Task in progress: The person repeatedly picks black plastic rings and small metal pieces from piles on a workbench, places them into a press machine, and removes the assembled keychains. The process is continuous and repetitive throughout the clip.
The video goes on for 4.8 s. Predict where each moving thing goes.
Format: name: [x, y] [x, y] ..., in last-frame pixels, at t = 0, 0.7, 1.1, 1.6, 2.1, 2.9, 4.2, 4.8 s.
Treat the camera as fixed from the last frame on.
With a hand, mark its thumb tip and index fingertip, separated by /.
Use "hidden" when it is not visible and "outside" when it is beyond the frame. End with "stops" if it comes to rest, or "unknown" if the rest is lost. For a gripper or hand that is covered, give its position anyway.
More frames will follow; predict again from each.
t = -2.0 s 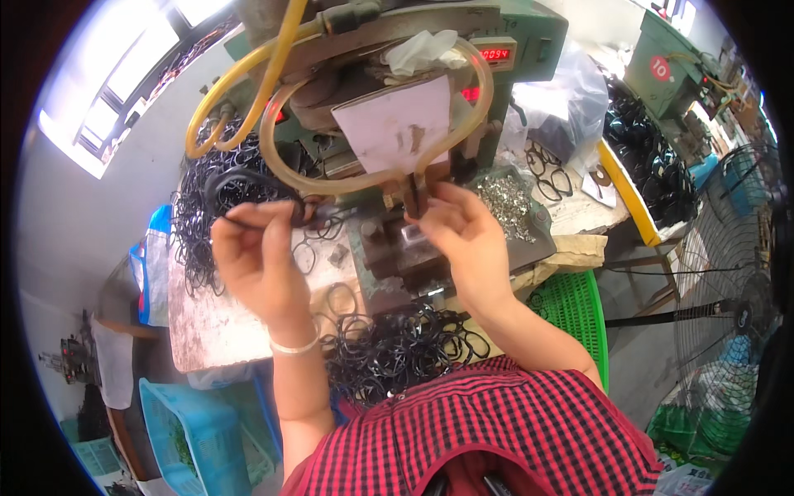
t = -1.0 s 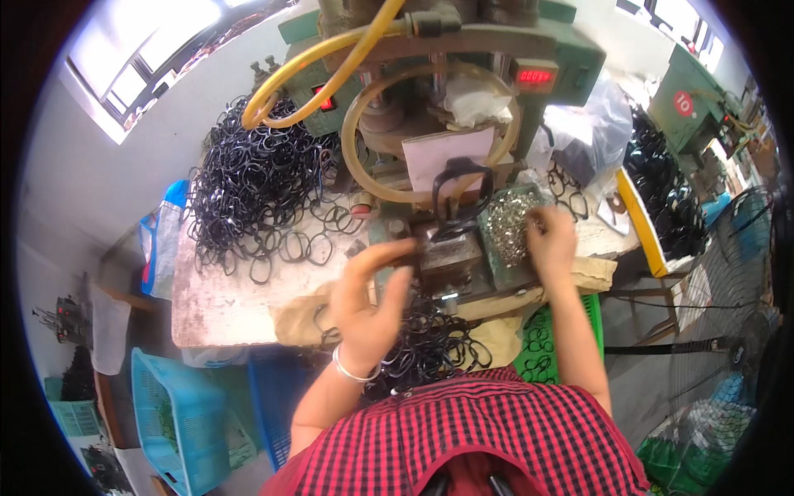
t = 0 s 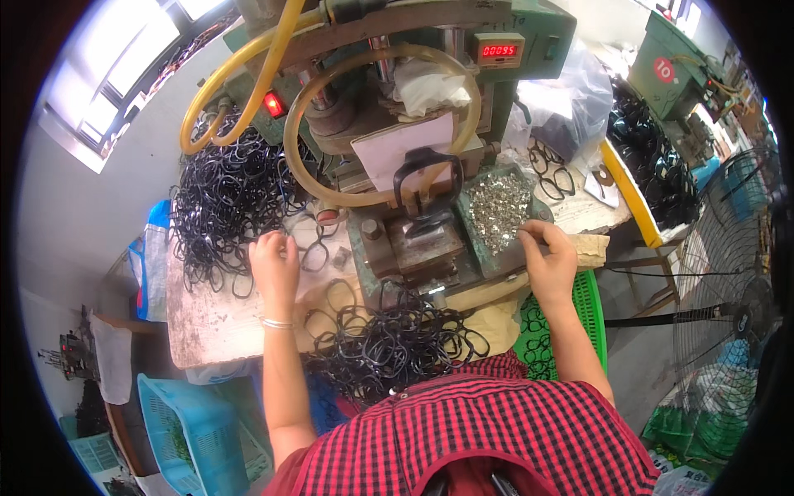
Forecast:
black plastic eyeglass frame: [301, 254] [278, 201] [366, 246] [419, 184] [447, 186] [420, 194] hidden hidden
black plastic eyeglass frame: hidden [317, 246] [317, 246] [317, 246] [317, 246] [310, 235] [427, 183] [446, 180]
left hand: [288, 238]/[283, 240] [279, 219]/[271, 209] [366, 277]/[355, 271] [417, 215]/[406, 209] [203, 251]/[200, 239] [300, 220]/[302, 227] [415, 222]/[400, 207] [262, 249]/[256, 252]
right hand: [527, 235]/[525, 228] [423, 216]/[420, 179] [509, 217]/[510, 204] [474, 215]/[473, 205] [510, 200]/[511, 194] [459, 213]/[456, 199] [475, 196]/[474, 189] [496, 201]/[495, 193]

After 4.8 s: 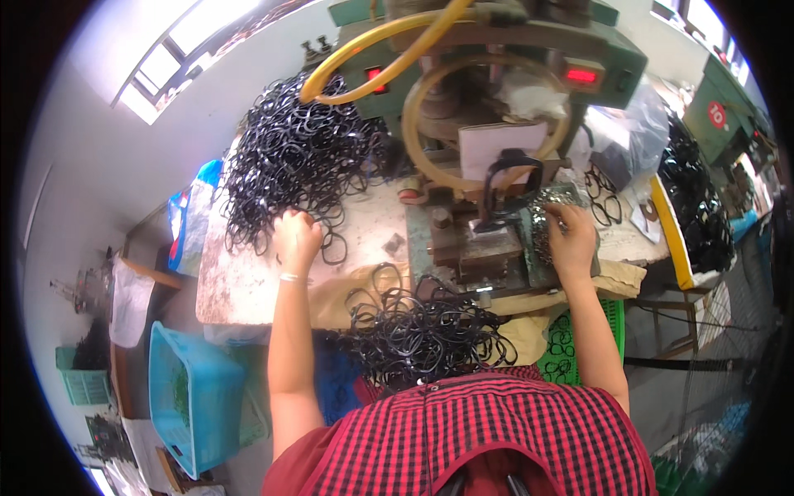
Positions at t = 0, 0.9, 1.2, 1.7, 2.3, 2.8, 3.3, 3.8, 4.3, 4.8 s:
black plastic eyeglass frame: [323, 238] [355, 219] [354, 173] [491, 193] [498, 195] [498, 195] [499, 195] hidden hidden hidden
black plastic eyeglass frame: hidden [377, 243] [377, 243] [377, 243] [377, 243] [363, 227] [351, 212] [368, 206] [478, 200] [518, 187]
left hand: [315, 224]/[309, 226] [349, 228]/[345, 223] [358, 192]/[349, 179] [488, 221]/[477, 207] [336, 210]/[341, 205] [276, 216]/[278, 224] [326, 203]/[335, 197] [353, 193]/[359, 198] [470, 232]/[460, 223] [508, 219]/[496, 202]
right hand: [551, 218]/[551, 210] [507, 222]/[512, 196] [487, 222]/[496, 189] [553, 236]/[555, 229] [564, 226]/[568, 223] [607, 265]/[609, 257] [512, 217]/[512, 202] [496, 224]/[505, 193] [559, 240]/[565, 238] [568, 223]/[571, 224]

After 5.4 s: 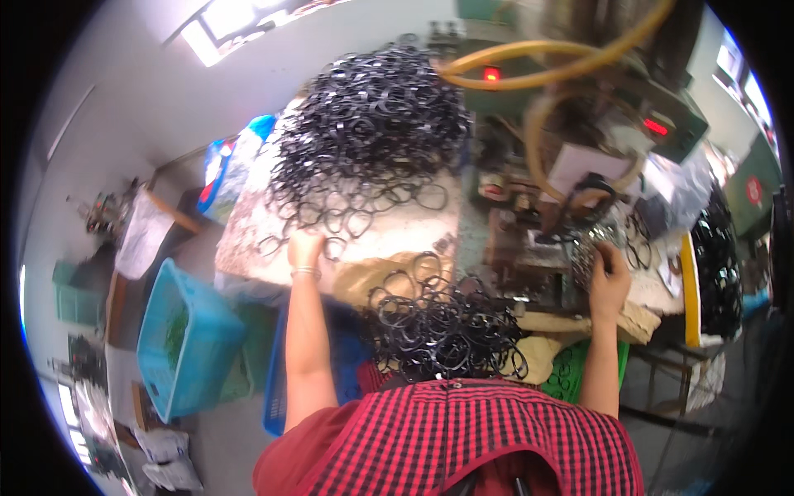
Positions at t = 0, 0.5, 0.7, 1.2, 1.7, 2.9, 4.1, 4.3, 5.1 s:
black plastic eyeglass frame: [320, 246] [357, 224] [410, 208] [409, 203] [551, 208] [544, 215] hidden hidden hidden
black plastic eyeglass frame: hidden hidden hidden hidden [326, 235] [309, 223] [536, 216] [547, 207] [548, 209]
left hand: [319, 232]/[309, 239] [350, 211]/[349, 208] [404, 206]/[405, 197] [381, 193]/[380, 183] [550, 234]/[546, 222] [318, 222]/[322, 218] [538, 240]/[534, 229] [548, 229]/[543, 220] [404, 200]/[403, 189]
right hand: [598, 254]/[598, 246] [599, 294]/[601, 283] [564, 237]/[571, 215] [547, 235]/[557, 209] [589, 267]/[592, 260] [620, 307]/[622, 302] [587, 265]/[593, 251] [587, 264]/[591, 260] [602, 261]/[605, 255]

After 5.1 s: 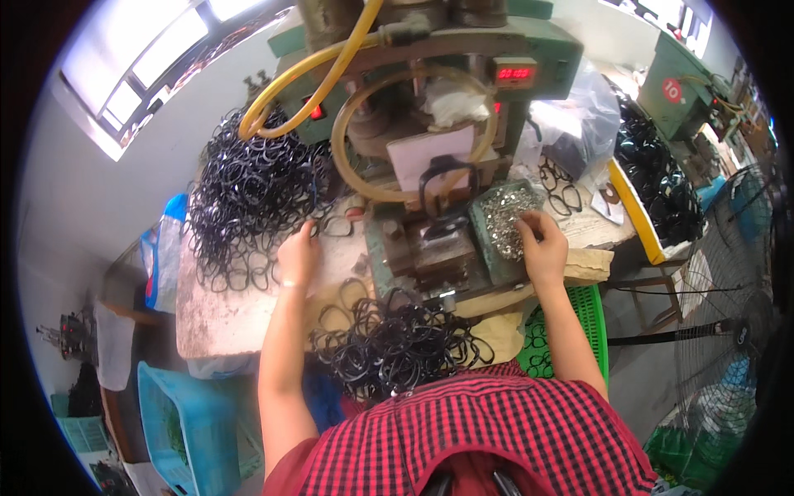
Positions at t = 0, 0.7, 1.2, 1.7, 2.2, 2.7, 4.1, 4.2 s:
black plastic eyeglass frame: [325, 227] [327, 245] [278, 247] [444, 198] [447, 198] [447, 198] hidden hidden
black plastic eyeglass frame: hidden hidden hidden hidden hidden [291, 253] [443, 195] [450, 195]
left hand: [315, 237]/[311, 226] [310, 233]/[314, 239] [227, 263]/[222, 255] [430, 229]/[418, 219] [312, 296]/[291, 274] [292, 253]/[294, 256] [432, 229]/[421, 217] [432, 228]/[421, 216]
right hand: [522, 225]/[524, 217] [466, 219]/[464, 208] [442, 226]/[447, 194] [511, 236]/[514, 227] [525, 230]/[525, 224] [523, 227]/[525, 221] [507, 233]/[509, 223] [507, 234]/[509, 224]

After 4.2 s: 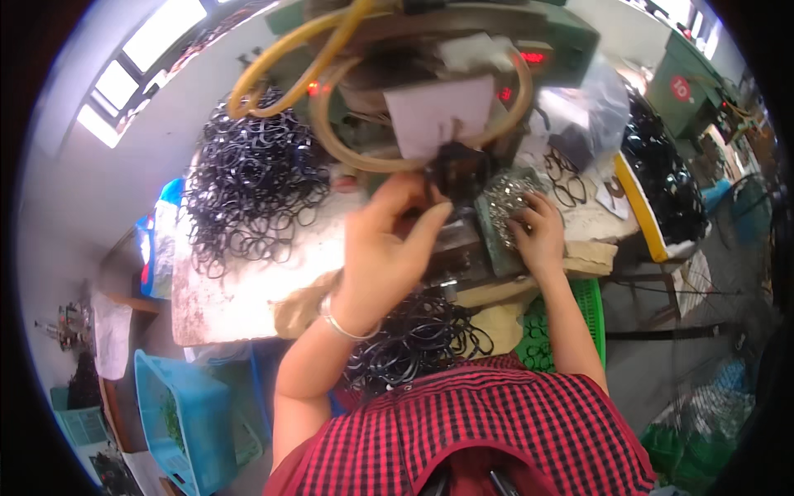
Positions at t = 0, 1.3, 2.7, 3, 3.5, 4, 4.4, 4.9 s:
black plastic eyeglass frame: hidden [299, 232] [474, 180] [478, 196] [465, 179] [462, 183] stops
black plastic eyeglass frame: hidden hidden hidden hidden [285, 253] [285, 253] [294, 247] [311, 229]
left hand: [442, 212]/[431, 199] [310, 213]/[310, 217] [461, 209]/[450, 195] [454, 220]/[446, 206] [449, 211]/[436, 198] [210, 237]/[204, 233] [275, 238]/[274, 233] [296, 223]/[296, 221]
right hand: [514, 223]/[516, 213] [545, 248]/[545, 239] [531, 218]/[531, 213] [532, 241]/[533, 239] [547, 212]/[542, 205] [541, 218]/[538, 211] [536, 239]/[536, 231] [464, 212]/[473, 182]

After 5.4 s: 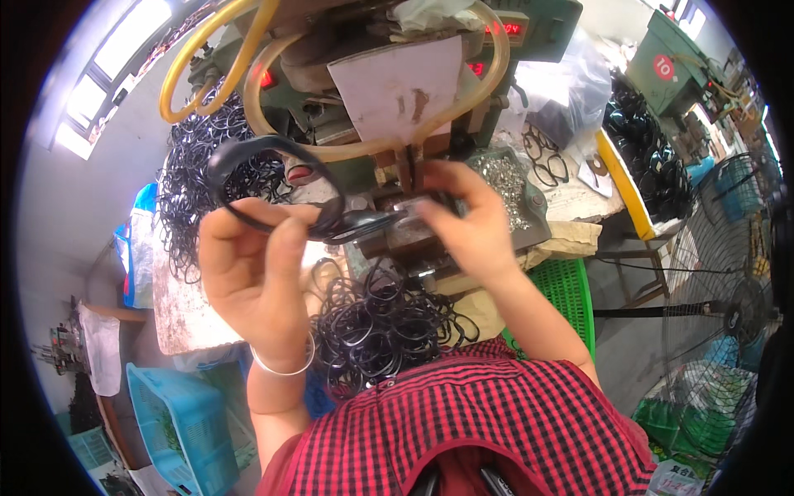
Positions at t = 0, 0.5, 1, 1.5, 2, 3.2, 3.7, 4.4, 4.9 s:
black plastic eyeglass frame: [295, 201] [298, 203] [281, 177] [300, 180] [412, 178] [420, 168] [415, 171] hidden hidden
black plastic eyeglass frame: hidden hidden hidden hidden hidden [266, 248] [290, 225] [395, 186] [428, 159]
left hand: [287, 233]/[251, 210] [292, 217]/[272, 212] [266, 194]/[258, 184] [282, 181]/[265, 160] [410, 202]/[395, 191] [264, 240]/[261, 245] [280, 219]/[276, 220] [385, 220]/[365, 211] [412, 225]/[395, 193]
right hand: [431, 204]/[434, 170] [507, 191]/[508, 187] [469, 195]/[462, 188] [422, 196]/[421, 158] [512, 177]/[512, 160] [539, 224]/[539, 217] [441, 194]/[444, 165] [479, 203]/[479, 184] [484, 191]/[482, 181]

